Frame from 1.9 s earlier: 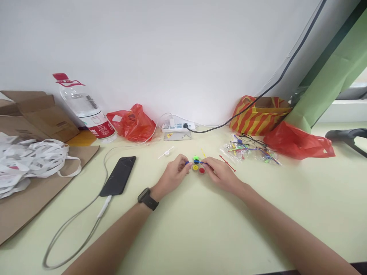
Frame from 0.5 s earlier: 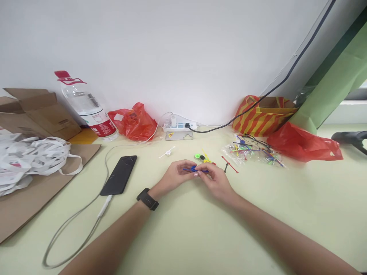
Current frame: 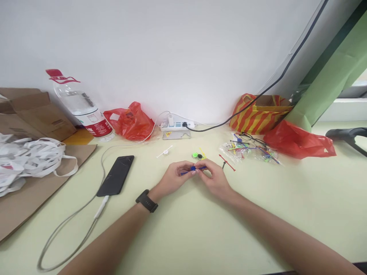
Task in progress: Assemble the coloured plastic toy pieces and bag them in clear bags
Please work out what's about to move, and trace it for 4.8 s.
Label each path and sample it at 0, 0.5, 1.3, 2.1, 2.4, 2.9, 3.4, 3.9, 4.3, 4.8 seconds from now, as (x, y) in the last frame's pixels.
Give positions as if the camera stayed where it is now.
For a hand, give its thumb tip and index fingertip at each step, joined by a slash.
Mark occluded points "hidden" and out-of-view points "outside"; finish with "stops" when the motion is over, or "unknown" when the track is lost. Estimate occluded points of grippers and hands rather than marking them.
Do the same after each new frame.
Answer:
blue plastic disc: (193, 168) (191, 171) (191, 165) (190, 166) (191, 166) (190, 164) (188, 162) (180, 155) (181, 155) (178, 155)
blue plastic stick: (193, 170) (193, 171) (192, 168) (190, 168) (191, 166) (191, 165) (188, 162) (180, 156) (181, 156) (178, 155)
left hand: (198, 173)/(200, 169) (194, 174)/(196, 172) (191, 168)/(192, 165) (189, 164)/(191, 163) (190, 167)/(190, 166) (190, 166)/(190, 164) (188, 161)/(188, 159) (180, 154)/(183, 154) (180, 154)/(182, 152) (170, 146)/(179, 152)
right hand: (198, 170)/(195, 169) (198, 170)/(194, 171) (205, 161)/(203, 150) (199, 165)/(196, 172) (197, 168)/(194, 170) (202, 162)/(198, 163) (214, 153)/(214, 162) (207, 163)/(204, 163) (207, 163)/(206, 164) (206, 164)/(206, 167)

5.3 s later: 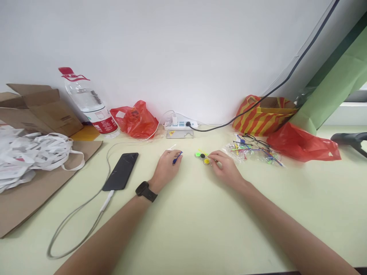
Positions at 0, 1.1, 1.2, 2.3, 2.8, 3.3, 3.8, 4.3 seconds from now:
blue plastic disc: (175, 160) (166, 158) stops
blue plastic stick: (177, 158) (165, 159) stops
green plastic disc: (198, 154) (196, 160) (198, 162) (199, 177) (194, 163) stops
green plastic stick: hidden (200, 168) (201, 169) (203, 170) (202, 159) (200, 163) (190, 166) (196, 167)
left hand: (181, 157)/(183, 155) (195, 172)/(195, 159) (195, 172)/(196, 159) (201, 184)/(201, 165) (196, 164)/(199, 163) (199, 169)/(199, 162) (198, 168)/(197, 162) (197, 170)/(197, 164)
right hand: (212, 161)/(206, 161) (213, 167)/(206, 170) (213, 167)/(205, 170) (217, 164)/(213, 170) (213, 159)/(210, 157) (204, 162)/(201, 160) (202, 166)/(199, 165) (204, 169)/(198, 169)

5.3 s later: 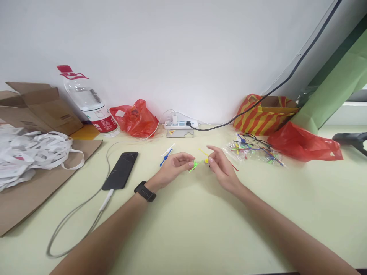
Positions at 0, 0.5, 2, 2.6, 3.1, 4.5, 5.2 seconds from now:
left hand: (195, 165)/(195, 161) (194, 162)/(193, 159) (194, 163)/(194, 160) (194, 164)/(194, 161) (195, 163)/(194, 160) (194, 163)/(194, 160) (189, 156)/(191, 158)
right hand: (210, 160)/(206, 149) (208, 162)/(206, 169) (203, 166)/(197, 165) (205, 164)/(200, 157) (209, 160)/(216, 181) (207, 161)/(204, 173) (213, 154)/(211, 157)

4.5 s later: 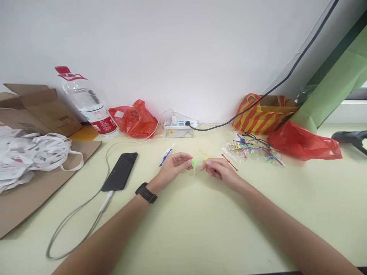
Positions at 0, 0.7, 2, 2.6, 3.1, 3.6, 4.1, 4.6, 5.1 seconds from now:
green plastic disc: (193, 163) (189, 160) hidden (172, 160) stops
green plastic stick: (194, 167) (188, 163) hidden (173, 158) stops
yellow plastic disc: (207, 161) (207, 161) (207, 161) (200, 169) (197, 174) (196, 168) (196, 168) (195, 166) (200, 165)
yellow plastic stick: (205, 154) (205, 154) (201, 156) (194, 158) (194, 158) (208, 158) (192, 169) (191, 169) (201, 165)
black plastic disc: hidden (210, 165) (217, 167) hidden hidden hidden hidden hidden hidden
left hand: (194, 163)/(193, 160) (189, 156)/(191, 158) (189, 166)/(193, 160) (200, 178)/(205, 170) (200, 178)/(201, 174) (202, 175)/(200, 169) (202, 173)/(202, 168) (201, 171)/(202, 167) (199, 168)/(199, 168)
right hand: (207, 161)/(204, 173) (213, 154)/(211, 156) (214, 166)/(206, 158) (207, 171)/(198, 170) (206, 170)/(200, 165) (212, 160)/(209, 161) (202, 167)/(197, 170) (202, 170)/(197, 168) (204, 166)/(200, 164)

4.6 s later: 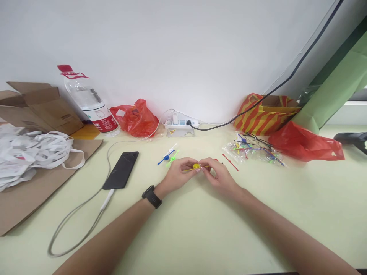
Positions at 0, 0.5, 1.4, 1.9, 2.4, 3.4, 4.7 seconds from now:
yellow plastic disc: (196, 166) (201, 165) (195, 162) (195, 161) (194, 160) (195, 161) (190, 161)
yellow plastic stick: (192, 169) (202, 165) (195, 163) (196, 162) (194, 161) (195, 162) (186, 164)
left hand: (202, 171)/(202, 167) (200, 168)/(200, 168) (194, 162)/(194, 159) (194, 162)/(194, 159) (193, 161)/(193, 157) (194, 161)/(194, 158) (190, 156)/(192, 160)
right hand: (203, 170)/(198, 168) (205, 166)/(201, 164) (209, 166)/(205, 174) (206, 169)/(198, 168) (209, 160)/(213, 175) (205, 166)/(201, 161) (220, 153)/(217, 154)

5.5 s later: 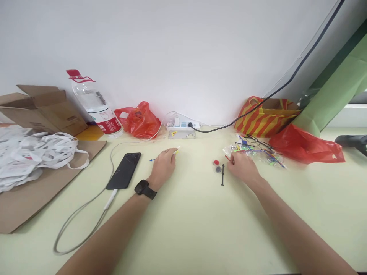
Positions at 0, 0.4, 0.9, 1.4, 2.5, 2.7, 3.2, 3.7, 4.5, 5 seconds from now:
red plastic disc: (216, 163) (216, 163) (211, 169) (205, 179) (194, 165) (192, 165) (196, 168) (196, 166) (199, 168) (197, 163)
red plastic stick: (228, 159) (225, 157) (212, 166) (209, 160) (205, 162) (198, 162) (195, 167) (200, 167) (201, 169) (199, 165)
left hand: (174, 156)/(179, 150) (196, 173)/(201, 165) (200, 176)/(201, 163) (205, 183)/(209, 179) (195, 160)/(196, 162) (195, 161)/(195, 158) (198, 164)/(198, 163) (202, 170)/(201, 167) (200, 171)/(200, 167) (197, 166)/(198, 161)
right hand: (232, 163)/(232, 165) (232, 162)/(228, 165) (216, 166)/(211, 165) (212, 161)/(208, 159) (203, 165)/(196, 159) (202, 167)/(197, 162) (202, 171)/(196, 166) (206, 169)/(201, 165) (209, 163)/(207, 156) (212, 160)/(209, 159)

